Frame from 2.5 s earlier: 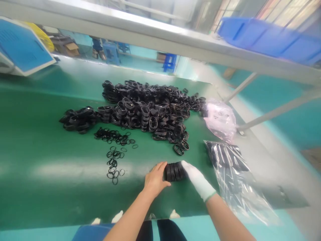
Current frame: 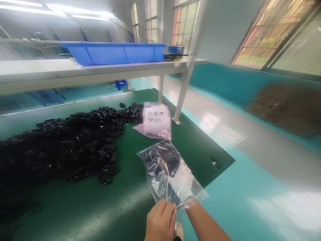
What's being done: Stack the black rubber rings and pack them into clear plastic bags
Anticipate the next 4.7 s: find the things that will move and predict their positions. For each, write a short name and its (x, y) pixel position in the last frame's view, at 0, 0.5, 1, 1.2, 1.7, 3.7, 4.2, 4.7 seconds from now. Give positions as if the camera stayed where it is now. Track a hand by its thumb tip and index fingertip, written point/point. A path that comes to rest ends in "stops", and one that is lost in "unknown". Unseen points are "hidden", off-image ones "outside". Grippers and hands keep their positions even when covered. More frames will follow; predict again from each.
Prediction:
stack of black rubber rings: (172, 166) (174, 171) (177, 175) (177, 177) (182, 178) (185, 165) (181, 170) (181, 170)
clear plastic bag: (168, 174) (171, 180) (170, 175) (171, 175) (173, 175) (177, 173) (177, 176) (177, 176)
right hand: (169, 172)/(183, 160) (170, 175)/(183, 162) (177, 175)/(184, 161) (182, 178)/(185, 162) (187, 180)/(190, 165) (192, 181)/(179, 167) (193, 192)/(180, 177) (149, 223)/(151, 228)

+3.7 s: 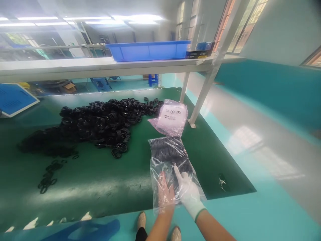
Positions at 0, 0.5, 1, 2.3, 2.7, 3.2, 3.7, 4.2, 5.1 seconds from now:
stack of black rubber rings: (184, 168) (178, 171) stops
black rubber ring: hidden hidden hidden hidden hidden hidden hidden (104, 163) (108, 168)
right hand: (187, 185)/(177, 167) (183, 195)/(175, 176) (132, 197)/(132, 202) (114, 169)/(120, 162) (116, 168)/(119, 164) (117, 167)/(118, 164) (115, 167)/(119, 166) (115, 168)/(118, 166) (112, 167)/(115, 165)

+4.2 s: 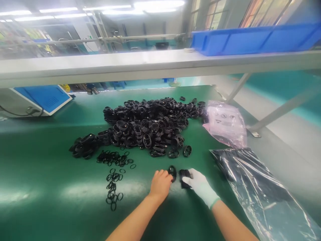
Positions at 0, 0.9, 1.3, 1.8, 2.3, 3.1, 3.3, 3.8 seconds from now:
black rubber ring: (172, 173) (178, 180) hidden hidden hidden hidden hidden hidden
black rubber ring: hidden hidden (161, 153) (169, 183) (172, 181) hidden hidden hidden
left hand: (169, 182)/(171, 181) (181, 195)/(179, 171) (159, 154)/(159, 151) (163, 187)/(168, 186) (174, 196)/(172, 171) (175, 178)/(174, 180) (179, 177)/(176, 180) (178, 178)/(174, 179)
right hand: (185, 180)/(186, 177) (184, 179)/(186, 177) (182, 182)/(186, 178) (182, 182)/(186, 178) (182, 182)/(185, 177) (179, 183)/(185, 176) stops

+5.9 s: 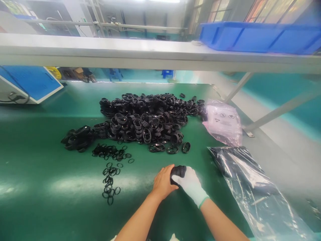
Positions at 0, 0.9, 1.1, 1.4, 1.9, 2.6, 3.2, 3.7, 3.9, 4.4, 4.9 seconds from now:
stack of black rubber rings: (179, 175) (178, 174) (178, 175) (176, 176) (176, 176) (175, 178) (176, 172) (234, 207) outside outside (267, 204)
clear plastic bag: (259, 192) (259, 192) (259, 192) (259, 192) (259, 192) (259, 192) (259, 192) (259, 192) (259, 192) (273, 188) (273, 187)
left hand: (177, 190)/(175, 166) (161, 191)/(167, 167) (164, 187)/(169, 166) (170, 189)/(170, 168) (172, 190)/(170, 169) (175, 196)/(169, 171) (169, 182)/(170, 169) (206, 196)/(202, 178) outside/(284, 232) (278, 229)/(273, 224) (276, 231)/(276, 234)
right hand: (177, 175)/(184, 170) (176, 178)/(184, 171) (176, 178)/(183, 170) (177, 179)/(184, 170) (176, 173)/(183, 169) (173, 184)/(188, 167) (172, 180)/(188, 164) (226, 217)/(237, 196) outside outside/(282, 207) (265, 216)/(258, 185)

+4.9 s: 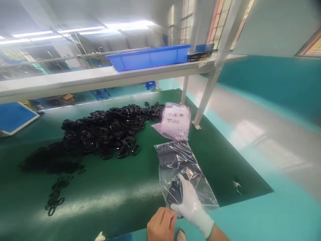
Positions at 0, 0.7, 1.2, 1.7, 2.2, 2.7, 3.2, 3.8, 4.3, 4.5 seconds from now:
stack of black rubber rings: (176, 192) (170, 177) (172, 180) (168, 174) (163, 169) (163, 169) (163, 169) (163, 169) (164, 166) (163, 166)
left hand: (170, 215)/(173, 219) (161, 189)/(170, 184) (167, 219)/(167, 216) (160, 213)/(168, 215) (160, 209)/(164, 212) (159, 207)/(165, 210) (159, 209)/(163, 212) (151, 180)/(151, 185) (158, 171)/(157, 170) (158, 170)/(157, 169)
right hand: (177, 205)/(181, 176) (171, 185)/(183, 171) (168, 190)/(182, 173) (162, 180)/(177, 169) (165, 183)/(175, 173) (165, 191)/(162, 191) (163, 183)/(161, 184) (168, 186)/(165, 174) (170, 184)/(165, 169) (170, 183)/(166, 169)

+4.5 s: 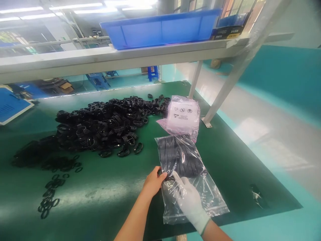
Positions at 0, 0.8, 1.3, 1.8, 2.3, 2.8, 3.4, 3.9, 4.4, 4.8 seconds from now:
clear plastic bag: (189, 177) (188, 177) (187, 176) (188, 177) (188, 175) (189, 174) (192, 182) (189, 168) stops
black rubber ring: hidden hidden hidden (123, 154) (123, 154) (123, 154) (123, 154) (107, 160) (80, 156) (80, 156)
black rubber ring: hidden hidden hidden hidden hidden hidden hidden hidden (123, 146) (107, 161)
black rubber ring: (138, 148) (138, 148) (138, 148) (138, 148) (138, 148) (138, 148) (138, 148) (138, 148) (135, 151) (137, 168)
left hand: (165, 173)/(163, 171) (164, 170)/(168, 163) (164, 171)/(168, 164) (162, 176)/(163, 171) (164, 176)/(164, 173) (164, 191)/(165, 203) (162, 173)/(162, 168) (115, 163)/(119, 162) (123, 150)/(123, 143) (107, 163)/(109, 158)
right hand: (179, 188)/(175, 172) (175, 187)/(170, 172) (165, 185)/(170, 167) (176, 193)/(168, 176) (177, 193)/(171, 176) (181, 195)/(175, 184) (177, 206)/(172, 195) unknown

